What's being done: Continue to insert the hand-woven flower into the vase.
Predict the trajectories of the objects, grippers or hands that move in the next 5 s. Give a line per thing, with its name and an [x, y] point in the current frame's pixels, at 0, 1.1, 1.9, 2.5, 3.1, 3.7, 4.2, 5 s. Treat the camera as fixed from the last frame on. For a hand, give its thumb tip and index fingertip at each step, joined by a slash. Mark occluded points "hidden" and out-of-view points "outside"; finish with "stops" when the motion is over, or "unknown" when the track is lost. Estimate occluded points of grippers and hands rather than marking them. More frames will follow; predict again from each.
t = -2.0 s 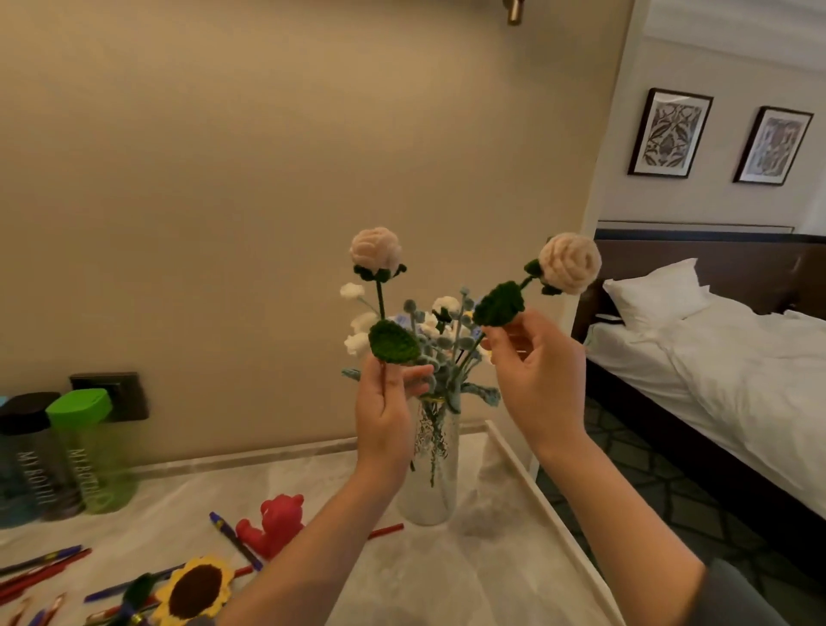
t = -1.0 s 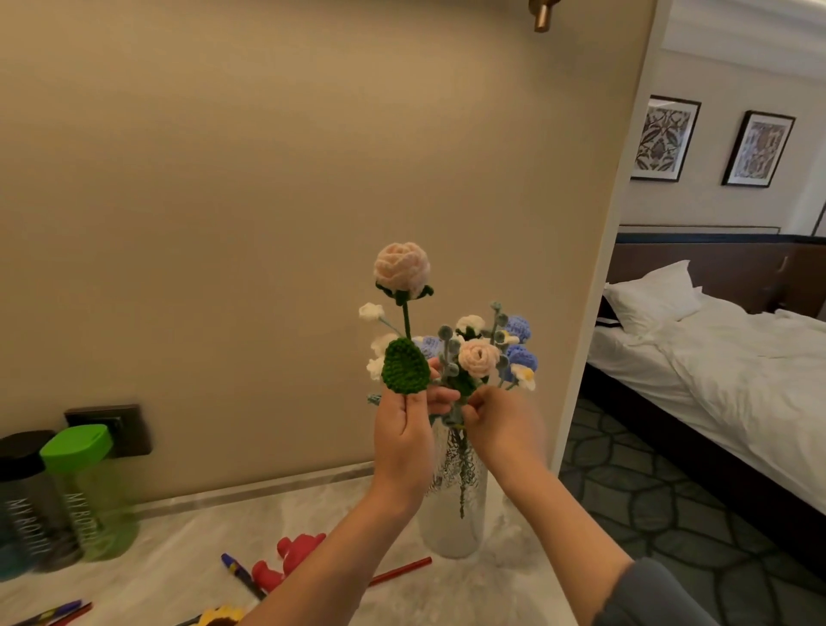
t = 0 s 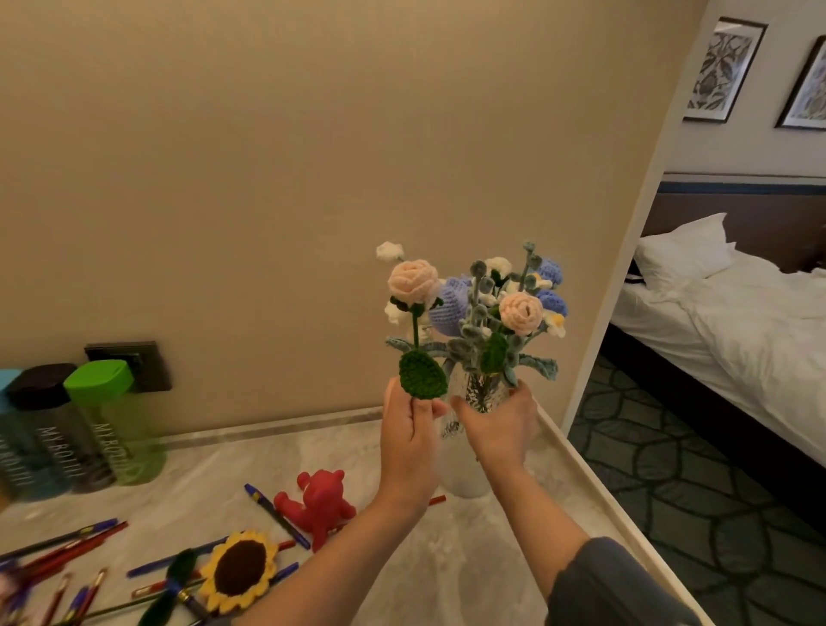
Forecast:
peach crochet rose: [413, 283] [467, 275] [574, 293] [720, 251] [715, 113] [528, 175] [501, 238] [502, 294]
glass vase of crochet flowers: [465, 436] [488, 425] [494, 432] [496, 437] [461, 411] [461, 411] [497, 437] [498, 433]
left hand: [417, 388]/[434, 386] [458, 385]/[473, 397] [469, 375]/[486, 397] [501, 373]/[519, 347] [541, 429]/[537, 365] [546, 426]/[543, 365] [498, 394]/[520, 372] [497, 392]/[500, 385]
right hand: [449, 396]/[501, 382] [528, 401]/[524, 380] [521, 371]/[518, 373] [616, 323]/[608, 346] [600, 235]/[592, 249] [510, 250]/[510, 253] [500, 290]/[508, 305] [505, 344]/[510, 347]

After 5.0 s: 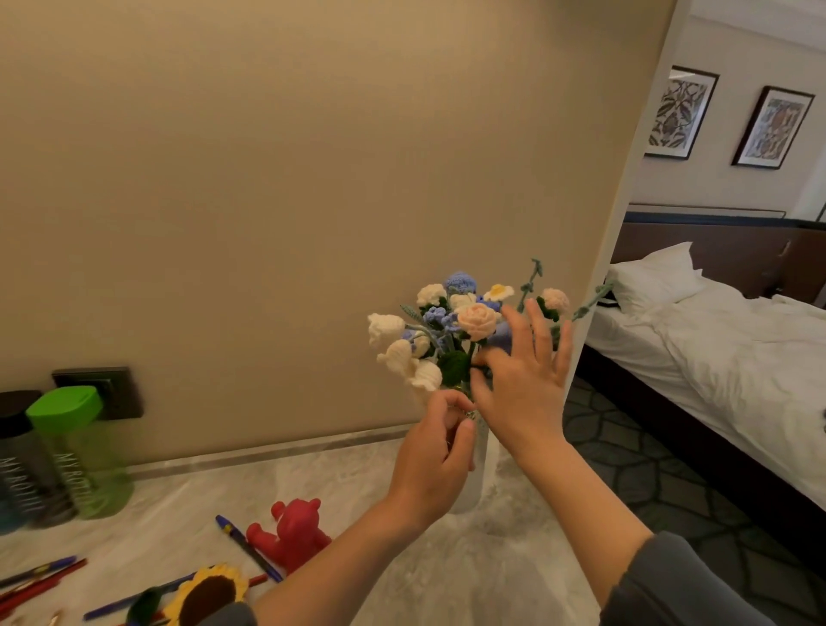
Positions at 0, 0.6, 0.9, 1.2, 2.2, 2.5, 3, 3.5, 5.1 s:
glass vase of crochet flowers: [475, 458] [456, 450] [456, 450] [456, 450] [456, 450] [456, 450] [456, 450] [456, 450] [470, 475]
crochet sunflower: [208, 598] [208, 598] [208, 598] [201, 611] [205, 512] [212, 409] [404, 322] [514, 230] [593, 241]
left hand: [471, 418]/[474, 411] [320, 515]/[327, 501] [177, 600]/[184, 582] outside/[117, 607] [93, 564]/[120, 542] [117, 474]/[142, 464] [342, 427]/[368, 417] [448, 425]/[455, 448] [490, 439]/[454, 409]
right hand: [480, 370]/[485, 373] [376, 495]/[364, 499] [245, 562]/[228, 560] [195, 617]/[204, 558] [152, 539]/[203, 450] [147, 442]/[249, 370] [349, 394]/[342, 391] [487, 299]/[480, 311] [592, 298]/[584, 301]

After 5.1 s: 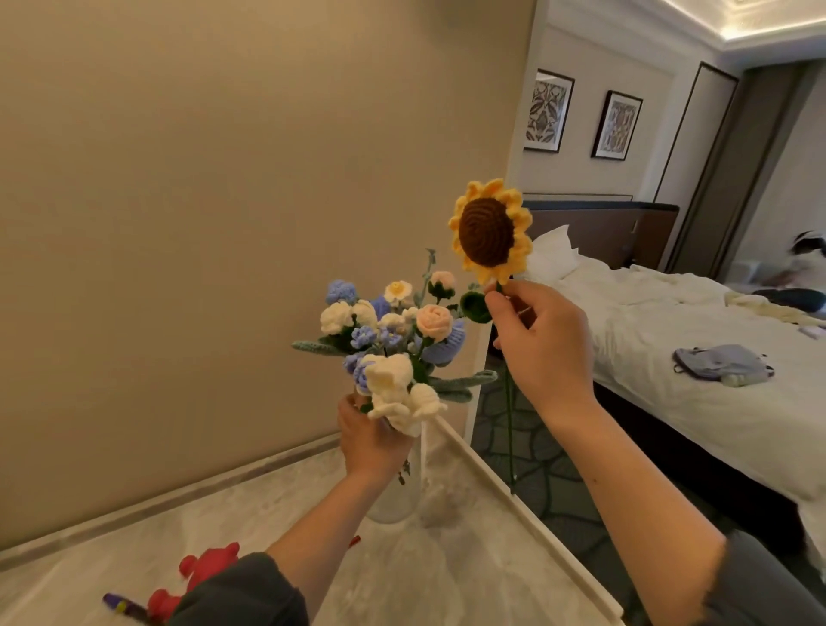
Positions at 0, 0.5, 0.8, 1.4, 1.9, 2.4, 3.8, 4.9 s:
crochet sunflower: [488, 232] [474, 219] [465, 246] [452, 252] [424, 301] [455, 349] [414, 360] [416, 373]
left hand: [417, 435]/[379, 411] [425, 428]/[371, 395] [417, 429]/[385, 389] [399, 406]/[401, 391] [387, 392]/[395, 379] [381, 388]/[394, 383] [378, 375]/[385, 370] [312, 499]/[329, 484]
right hand: [493, 288]/[486, 292] [425, 293]/[425, 307] [425, 299]/[438, 321] [432, 296]/[451, 324] [404, 341]/[425, 349] [426, 383]/[437, 359] [402, 380]/[421, 358] [364, 512]/[349, 513]

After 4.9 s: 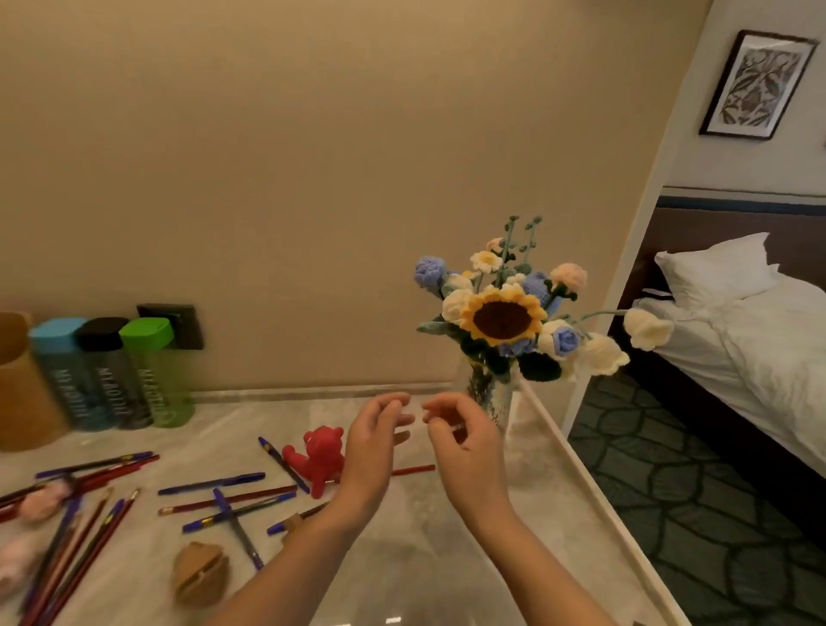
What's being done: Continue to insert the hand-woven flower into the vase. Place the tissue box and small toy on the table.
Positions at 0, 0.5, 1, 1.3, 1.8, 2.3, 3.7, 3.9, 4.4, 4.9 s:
cream "I'M HERE" tissue box: hidden outside outside outside outside outside [252, 389] [249, 396] [247, 404] [244, 406]
left hand: [396, 401]/[411, 396] [234, 494]/[249, 478] [63, 512]/[75, 491] outside outside outside [241, 396]/[271, 357] [241, 399]/[269, 361] [243, 406]/[268, 369] [238, 411]/[267, 376]
right hand: [432, 418]/[419, 409] [293, 484]/[276, 473] [146, 503]/[127, 487] [74, 505]/[61, 486] outside outside [273, 403]/[292, 350] [274, 404]/[284, 356] [280, 411]/[279, 361] [270, 419]/[279, 369]

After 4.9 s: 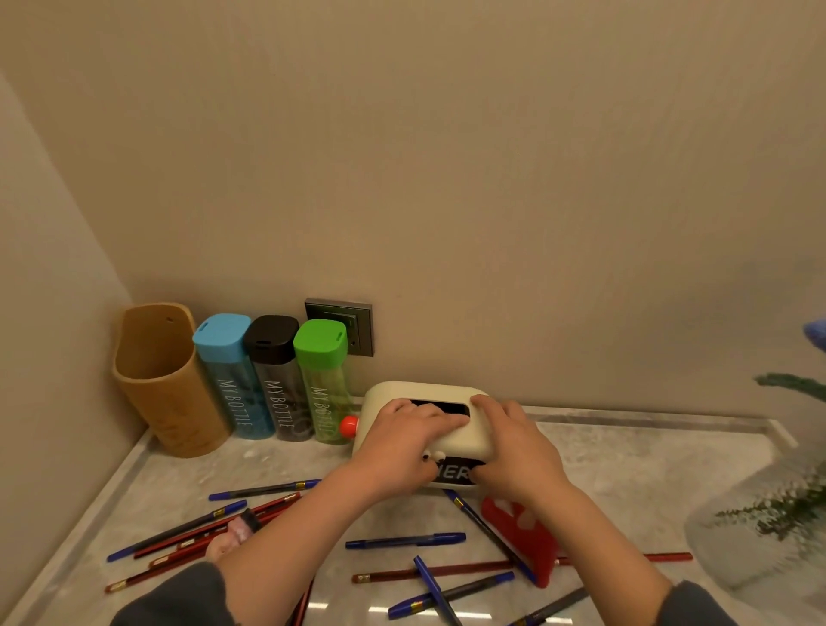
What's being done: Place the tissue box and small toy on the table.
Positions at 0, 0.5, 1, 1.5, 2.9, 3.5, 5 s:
glass vase of crochet flowers: [768, 527] [768, 527] [768, 527] [768, 527] [768, 527] [768, 527] [798, 455]
left hand: [438, 454]/[468, 408] [446, 449]/[475, 402] [440, 462]/[468, 415] [445, 454]/[473, 409] [511, 441]/[523, 390] [789, 592]/[772, 496] outside/[804, 375]
right hand: [473, 466]/[475, 394] [484, 453]/[484, 385] [483, 461]/[480, 395] [489, 455]/[483, 390] [532, 438]/[549, 395] outside outside

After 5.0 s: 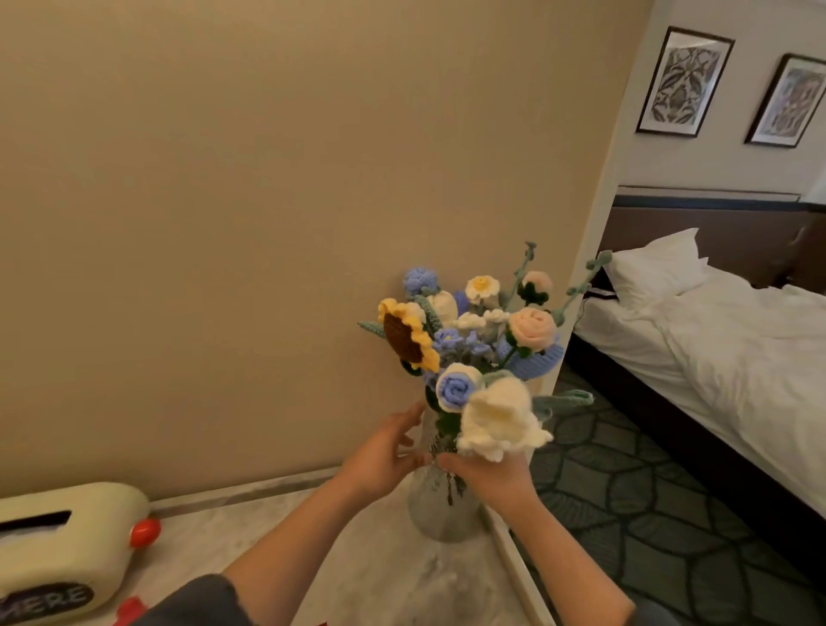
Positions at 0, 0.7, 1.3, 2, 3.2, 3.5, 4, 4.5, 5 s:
glass vase of crochet flowers: [445, 478] [442, 477] [447, 474] [453, 461] [436, 463] stops
red toy bear: [130, 612] [130, 612] [130, 612] [130, 612] [130, 612] [130, 612] outside outside [310, 553]
left hand: [436, 452]/[426, 403] [428, 459]/[410, 420] [423, 472]/[412, 443] [424, 479]/[414, 425] [5, 595]/[28, 545] outside outside outside/[99, 570] [266, 578]/[292, 563]
right hand: [440, 458]/[464, 431] [437, 461]/[457, 430] [441, 443]/[455, 406] [433, 434]/[461, 391] [99, 566]/[130, 505] [6, 601]/[4, 571] outside/[129, 602] outside/[164, 555] [292, 562]/[306, 486]

